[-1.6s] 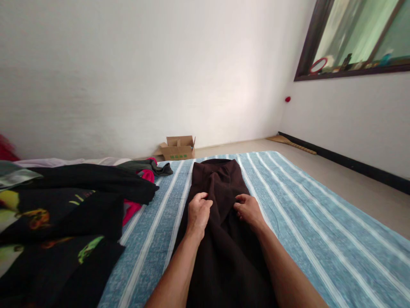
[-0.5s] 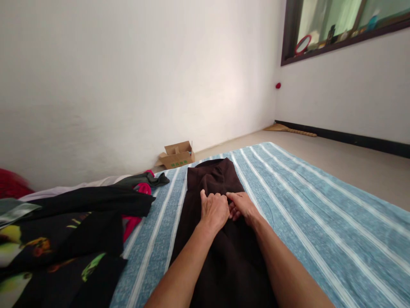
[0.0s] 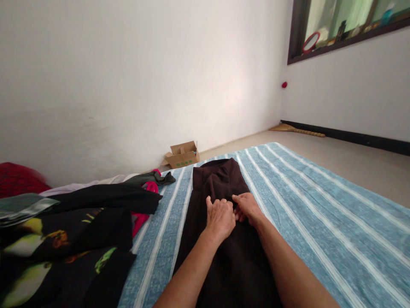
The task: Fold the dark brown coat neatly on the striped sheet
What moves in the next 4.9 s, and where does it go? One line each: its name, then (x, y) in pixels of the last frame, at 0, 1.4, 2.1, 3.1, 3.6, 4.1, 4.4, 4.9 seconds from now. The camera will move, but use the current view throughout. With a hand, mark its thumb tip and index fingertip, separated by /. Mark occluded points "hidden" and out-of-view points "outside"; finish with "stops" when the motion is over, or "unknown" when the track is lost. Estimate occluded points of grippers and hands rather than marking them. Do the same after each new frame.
dark brown coat: (227, 231) (222, 218) (222, 214) (222, 214) (222, 215) (221, 216) (219, 219) (221, 232)
left hand: (234, 213)/(232, 209) (217, 175)/(213, 175) unknown
right hand: (232, 197)/(232, 206) (231, 205)/(226, 205) (231, 205)/(226, 205) (231, 205)/(225, 204) (230, 204)/(225, 203) (230, 205)/(221, 198) (230, 205)/(222, 201) (231, 207)/(224, 201)

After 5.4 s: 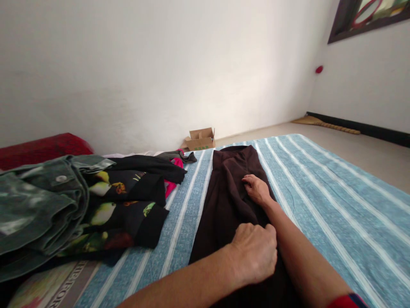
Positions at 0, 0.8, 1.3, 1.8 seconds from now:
left hand: (275, 254)/(271, 242) (264, 267)/(267, 259) unknown

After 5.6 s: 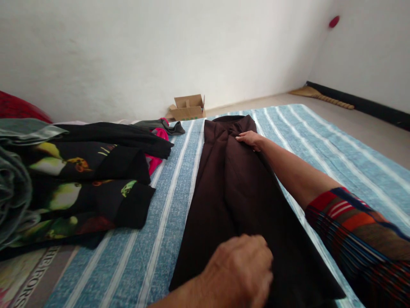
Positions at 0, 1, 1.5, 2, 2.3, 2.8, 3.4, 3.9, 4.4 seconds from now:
dark brown coat: (238, 188) (235, 181) (234, 180) (235, 180) (238, 185) (241, 189) (238, 187) (239, 191) (239, 191)
left hand: (274, 274)/(269, 269) (220, 194)/(218, 191) (223, 190)/(217, 194) (220, 190)/(215, 196) (222, 188)/(216, 195) (226, 187)/(219, 192) (226, 179)/(229, 170) (248, 146)/(238, 139) (237, 153)/(233, 144)
right hand: (234, 139)/(234, 140) (232, 140)/(232, 141) (226, 133)/(230, 132) (230, 125)/(231, 126) (231, 128)/(233, 127) (232, 129)/(231, 130) (236, 164)/(233, 158) (235, 207)/(239, 182) (255, 198)/(252, 181)

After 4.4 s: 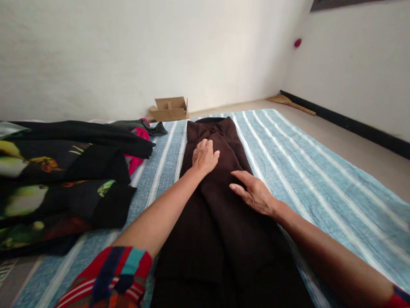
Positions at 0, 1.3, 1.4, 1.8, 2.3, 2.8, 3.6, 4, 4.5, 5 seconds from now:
dark brown coat: (221, 188) (221, 188) (221, 188) (221, 188) (222, 192) (220, 192) (220, 194) (219, 196) stops
left hand: (217, 152)/(213, 144) (194, 194)/(192, 193) (183, 207)/(182, 208) (211, 294)/(212, 278) (217, 282)/(219, 291) (218, 276)/(221, 284) (220, 274)/(220, 285) (226, 283)/(221, 294) (217, 214)/(211, 212) (219, 206)/(211, 208)
right hand: (231, 187)/(229, 174) (241, 278)/(238, 238) (241, 292)/(237, 243) (242, 289)/(235, 267) (240, 266)/(237, 273) (239, 272)/(235, 278) (235, 282)/(233, 284) (238, 275)/(237, 282) (245, 260)/(247, 271) (232, 293)/(233, 294)

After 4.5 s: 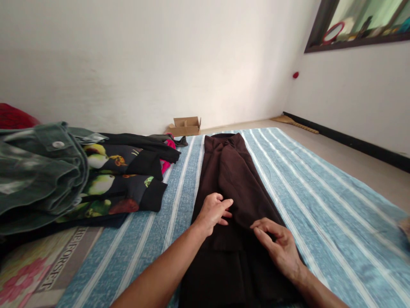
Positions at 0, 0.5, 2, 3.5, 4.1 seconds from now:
left hand: (233, 201)/(227, 201) (234, 196)/(228, 197) (237, 205)/(233, 191) (245, 192)/(238, 176) (231, 209)/(237, 195)
right hand: (255, 229)/(257, 240) (246, 251)/(247, 253) (247, 244)/(249, 213) unknown

